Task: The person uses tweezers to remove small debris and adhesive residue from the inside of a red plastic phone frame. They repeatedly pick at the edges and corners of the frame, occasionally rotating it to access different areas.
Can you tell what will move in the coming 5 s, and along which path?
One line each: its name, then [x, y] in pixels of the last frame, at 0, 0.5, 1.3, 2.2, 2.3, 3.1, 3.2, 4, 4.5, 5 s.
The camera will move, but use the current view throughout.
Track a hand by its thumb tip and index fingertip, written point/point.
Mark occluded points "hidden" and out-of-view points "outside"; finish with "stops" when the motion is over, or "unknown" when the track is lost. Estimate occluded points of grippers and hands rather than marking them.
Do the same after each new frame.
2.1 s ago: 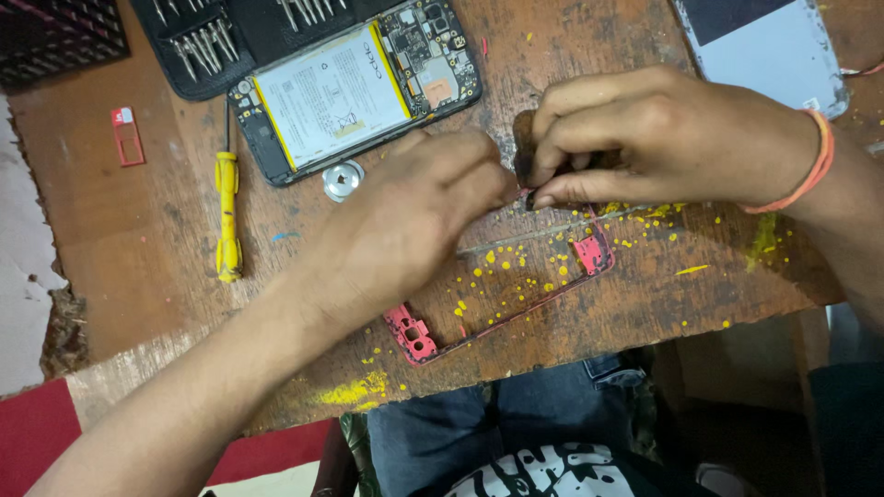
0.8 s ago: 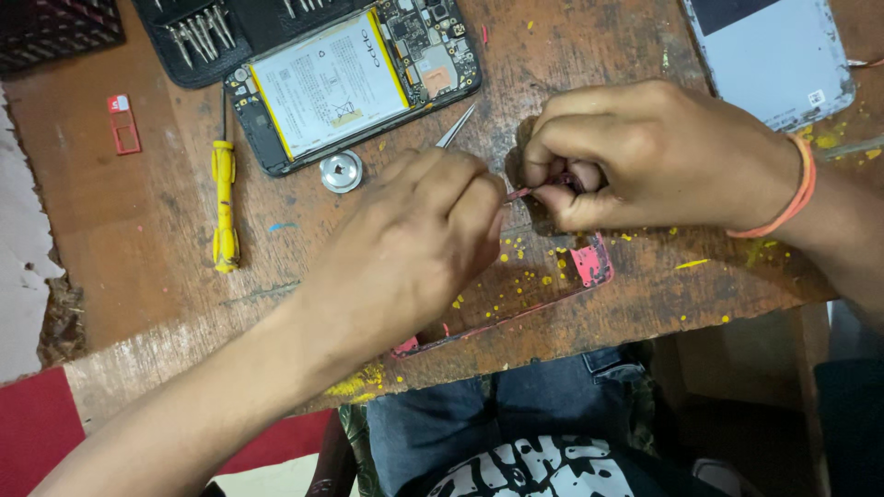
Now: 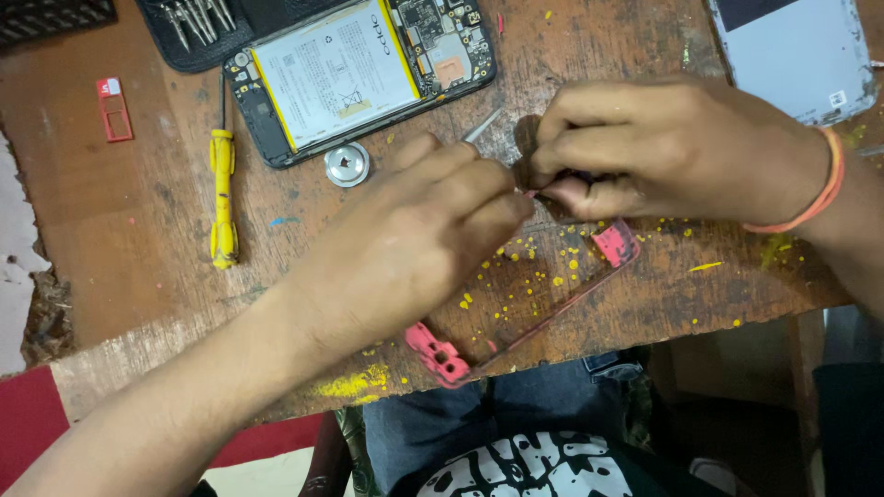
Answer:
red plastic phone frame: [514, 272] [522, 279] [523, 280] [526, 282] [527, 279] [530, 285] [528, 283] [532, 281] stops
left hand: [485, 247]/[513, 210] [498, 250]/[507, 224] [489, 248]/[518, 213] [491, 249]/[515, 222] [488, 253]/[518, 221] [472, 254]/[512, 228] [465, 257]/[511, 230] [476, 256]/[512, 231] [478, 256]/[517, 227] [468, 251]/[515, 230]

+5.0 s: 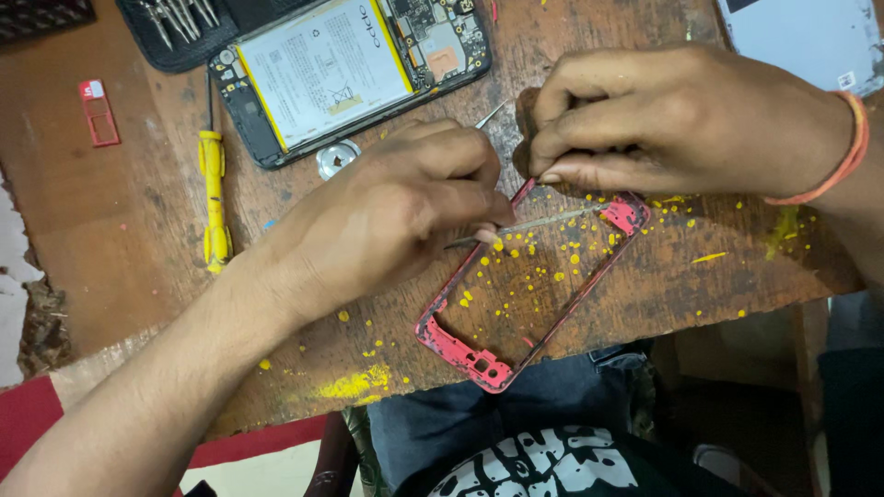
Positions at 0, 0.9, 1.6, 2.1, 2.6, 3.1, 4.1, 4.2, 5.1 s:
left hand: [459, 241]/[506, 218] [476, 241]/[517, 204] [484, 246]/[506, 221] [480, 246]/[506, 221] [482, 246]/[511, 216] [480, 244]/[512, 214] [465, 243]/[510, 224] [462, 240]/[504, 222] [481, 248]/[508, 219]

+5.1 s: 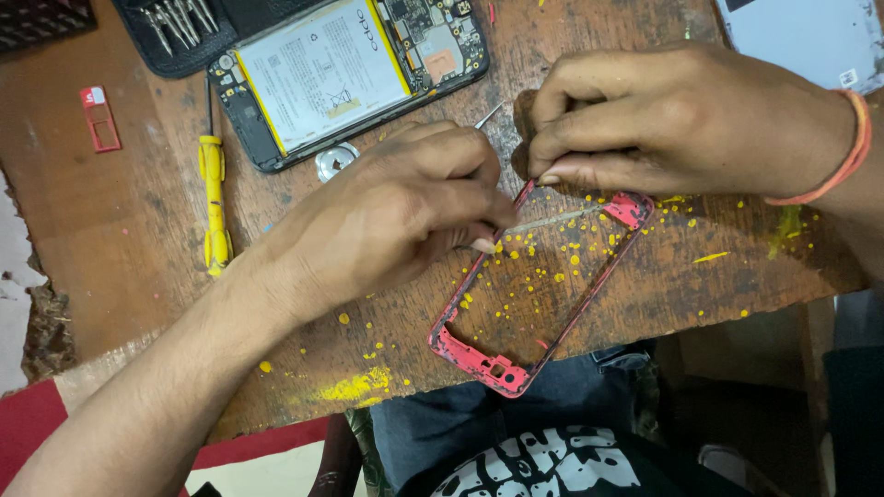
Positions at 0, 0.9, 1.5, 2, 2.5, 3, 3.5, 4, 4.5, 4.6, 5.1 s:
red plastic phone frame: [540, 269] [541, 269] [540, 268] [537, 267] [536, 267] [536, 267] [538, 269] [543, 276] [544, 299] [540, 297] [527, 298]
left hand: [481, 245]/[507, 217] [467, 245]/[514, 215] [461, 251]/[504, 229] [467, 246]/[502, 225] [467, 245]/[505, 224] [478, 266]/[500, 241] [473, 268]/[501, 236] [486, 267]/[496, 242] [497, 344]/[460, 290] [483, 327]/[457, 293] [480, 314]/[465, 298]
right hand: [571, 190]/[547, 166] [572, 189]/[549, 169] [569, 190]/[548, 166] [564, 188]/[544, 164] [567, 186]/[548, 168] [567, 186]/[547, 165] [567, 187]/[547, 164] [567, 192]/[547, 171] [554, 259]/[532, 225] [562, 251]/[521, 230] [535, 256]/[514, 238]

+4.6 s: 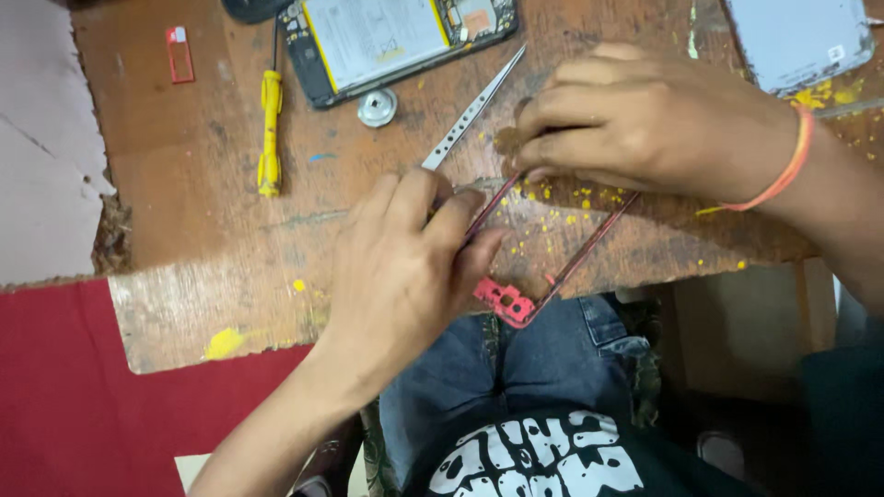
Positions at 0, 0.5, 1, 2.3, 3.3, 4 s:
left hand: [489, 244]/[469, 209] [487, 229]/[475, 212] [486, 227]/[478, 213] [502, 204]/[485, 171] [472, 230]/[475, 207] [428, 235]/[425, 223]
right hand: [564, 179]/[529, 159] [540, 188]/[522, 167] [536, 188]/[529, 160] [519, 194]/[526, 180] [541, 174]/[508, 131] [541, 178]/[511, 148]

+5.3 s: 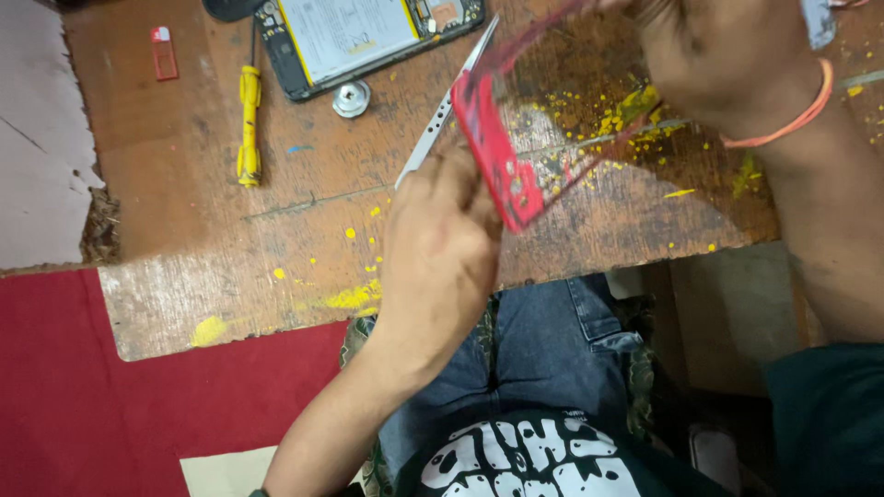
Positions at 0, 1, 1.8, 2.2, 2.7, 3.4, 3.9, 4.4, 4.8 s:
red plastic phone frame: [580, 97] [528, 201] [553, 176] [533, 112] [515, 103] [507, 98] [504, 101] [513, 129] [508, 122]
left hand: [496, 206]/[489, 180] [371, 123]/[346, 101] [551, 125]/[501, 88] [509, 70]/[505, 37] [486, 22]/outside [487, 26]/[489, 1] [484, 21]/[489, 4] [482, 56]/[495, 35] [480, 53]/[493, 31]
right hand: [641, 3]/[635, 18] [540, 151]/[534, 126] [565, 125]/[559, 83] [548, 57]/[538, 81] [544, 34]/[554, 78] [530, 37]/[522, 76] [535, 31]/[516, 78] [525, 64]/[541, 94] [531, 63]/[517, 102]

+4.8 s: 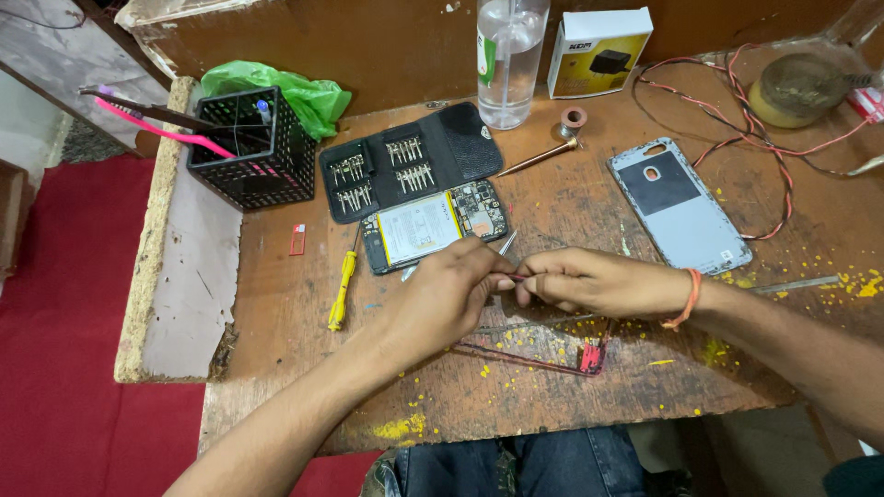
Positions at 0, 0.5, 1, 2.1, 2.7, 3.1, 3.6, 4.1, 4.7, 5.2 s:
red plastic phone frame: [519, 320] [518, 311] [521, 306] [522, 308] [524, 306] [515, 286] [530, 219] [507, 283] [496, 308] [494, 314]
left hand: [500, 283]/[507, 273] [500, 270]/[498, 258] [486, 258]/[498, 249] [485, 261]/[497, 255] [489, 266]/[499, 233] [479, 247]/[475, 210] [478, 256]/[491, 233] [491, 279]/[507, 269] [487, 279]/[492, 276] [491, 283]/[483, 289]
right hand: [533, 288]/[527, 309] [535, 279]/[524, 297] [536, 268]/[507, 284] [536, 274]/[501, 290] [528, 276]/[513, 297] [545, 264]/[520, 280] [591, 204]/[574, 222] [590, 226]/[548, 196] [527, 263]/[522, 261] [530, 273]/[529, 267]

